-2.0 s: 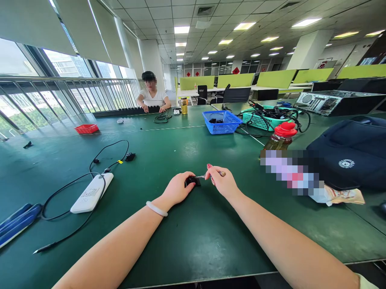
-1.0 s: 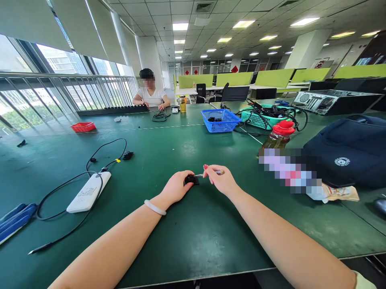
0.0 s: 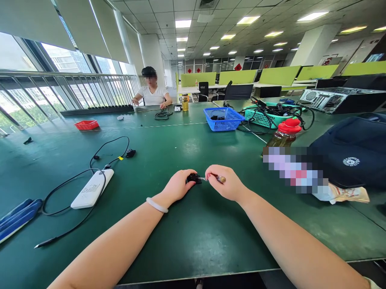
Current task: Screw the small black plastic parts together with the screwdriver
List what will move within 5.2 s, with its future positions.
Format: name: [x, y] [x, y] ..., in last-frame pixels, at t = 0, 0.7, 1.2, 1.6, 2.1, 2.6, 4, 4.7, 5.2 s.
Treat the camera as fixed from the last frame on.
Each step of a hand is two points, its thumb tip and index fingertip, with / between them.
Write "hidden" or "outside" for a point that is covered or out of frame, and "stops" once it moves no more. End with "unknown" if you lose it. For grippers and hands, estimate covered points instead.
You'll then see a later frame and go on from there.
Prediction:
small screwdriver: [213, 178] [212, 178] [211, 176] [207, 182] [212, 177] [212, 177] [215, 170] [208, 171] [203, 167]
small black plastic insert: hidden hidden hidden hidden hidden hidden [195, 169] [196, 161] [196, 161]
left hand: [194, 182]/[197, 175] [194, 182]/[197, 174] [194, 182]/[197, 175] [193, 182]/[197, 174] [194, 182]/[197, 174] [194, 182]/[197, 175] [194, 183]/[195, 162] [194, 183]/[194, 161] [194, 184]/[196, 166]
right hand: [209, 175]/[209, 182] [202, 175]/[206, 183] [203, 175]/[204, 180] [197, 180]/[201, 187] [207, 174]/[211, 180] [208, 174]/[211, 180] [211, 161]/[210, 174] [203, 171]/[207, 174] [204, 169]/[199, 156]

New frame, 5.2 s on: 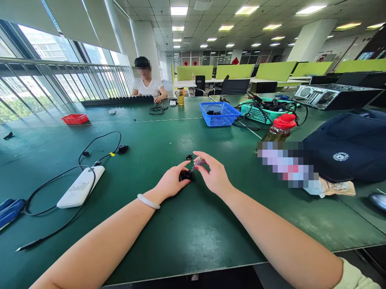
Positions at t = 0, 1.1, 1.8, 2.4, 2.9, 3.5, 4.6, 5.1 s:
small screwdriver: [197, 163] [198, 164] [208, 151] [199, 163] [202, 159] [203, 160] stops
black plastic housing: [187, 176] [187, 176] [186, 173] [187, 175] [187, 173] [139, 175] hidden hidden
small black plastic insert: [189, 157] [189, 157] [189, 157] [183, 162] [160, 162] [137, 162] hidden hidden
left hand: [188, 181]/[191, 162] [189, 180]/[194, 171] [188, 176]/[191, 165] [176, 175]/[178, 165] [190, 176]/[191, 168] [136, 165]/[140, 159] [125, 165]/[115, 154] [121, 161]/[118, 160]
right hand: [198, 166]/[193, 152] [196, 164]/[194, 157] [214, 153]/[214, 152] [201, 165]/[195, 163] [203, 161]/[198, 159] stops

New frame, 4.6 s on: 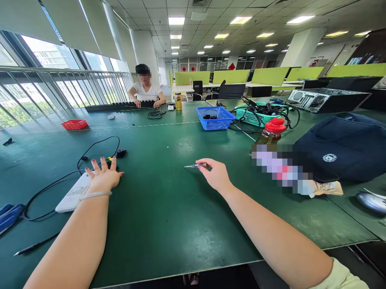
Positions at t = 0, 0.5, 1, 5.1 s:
left hand: [123, 170]/[114, 159] [119, 166]/[116, 165] [116, 168]/[115, 162] [116, 167]/[113, 159]

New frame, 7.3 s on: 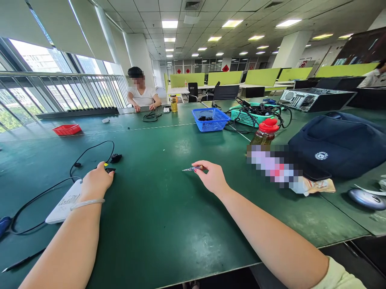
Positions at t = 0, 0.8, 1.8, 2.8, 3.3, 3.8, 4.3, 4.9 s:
small screwdriver: [194, 169] [194, 169] [192, 175] [192, 178] [189, 192] [193, 196] [177, 200] [194, 184]
black plastic housing: [110, 170] [109, 172] [181, 182] stops
left hand: [114, 169]/[103, 163] [115, 169]/[102, 164] [181, 186]/[185, 170] [182, 187]/[185, 180] [181, 187]/[184, 179] [180, 187]/[185, 178] [180, 187]/[184, 179] [182, 187]/[182, 181]
right hand: [196, 169]/[192, 167] [197, 169]/[191, 167] [195, 174]/[191, 172] [187, 180]/[185, 183] [180, 194]/[188, 198] [180, 195]/[188, 198] [167, 206]/[178, 205] [188, 179]/[193, 191]

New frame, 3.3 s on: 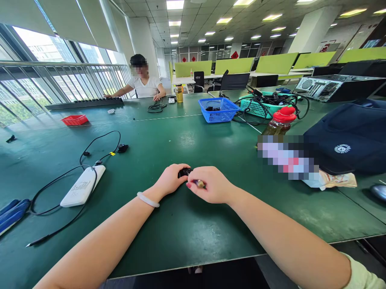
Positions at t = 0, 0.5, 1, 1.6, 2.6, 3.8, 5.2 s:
small screwdriver: [197, 181] [200, 186] [184, 189] [202, 173] [193, 191] [191, 188] [193, 184]
right hand: [187, 183]/[196, 188] [187, 184]/[195, 188] [174, 195]/[184, 195] [196, 168]/[200, 181] [186, 196]/[193, 194] [183, 196]/[192, 192] [185, 186]/[194, 182]

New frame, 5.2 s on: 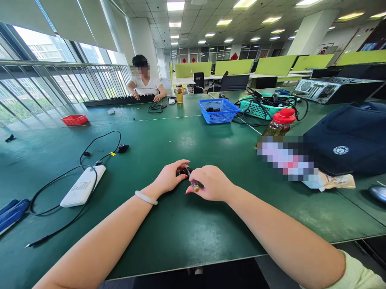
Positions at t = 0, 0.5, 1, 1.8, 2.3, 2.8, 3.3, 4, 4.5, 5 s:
small screwdriver: [194, 184] [197, 177] [200, 170] [202, 171] [186, 196] [212, 159] [197, 164] [208, 154] [192, 161] [207, 156]
small black plastic insert: hidden hidden hidden hidden hidden [193, 166] [198, 164] [206, 160] stops
left hand: [186, 175]/[190, 163] [188, 178]/[191, 163] [187, 178]/[190, 165] [188, 178]/[190, 164] [185, 178]/[190, 164] [188, 178]/[187, 153] [187, 179]/[186, 152] [188, 178]/[189, 157] stops
right hand: [186, 185]/[195, 182] [186, 180]/[191, 183] [190, 170]/[193, 175] [196, 170]/[198, 178] [181, 201]/[186, 199] [215, 146]/[213, 157] [191, 162]/[194, 164] [210, 149]/[210, 139] [194, 162]/[186, 156] [211, 155]/[209, 148]

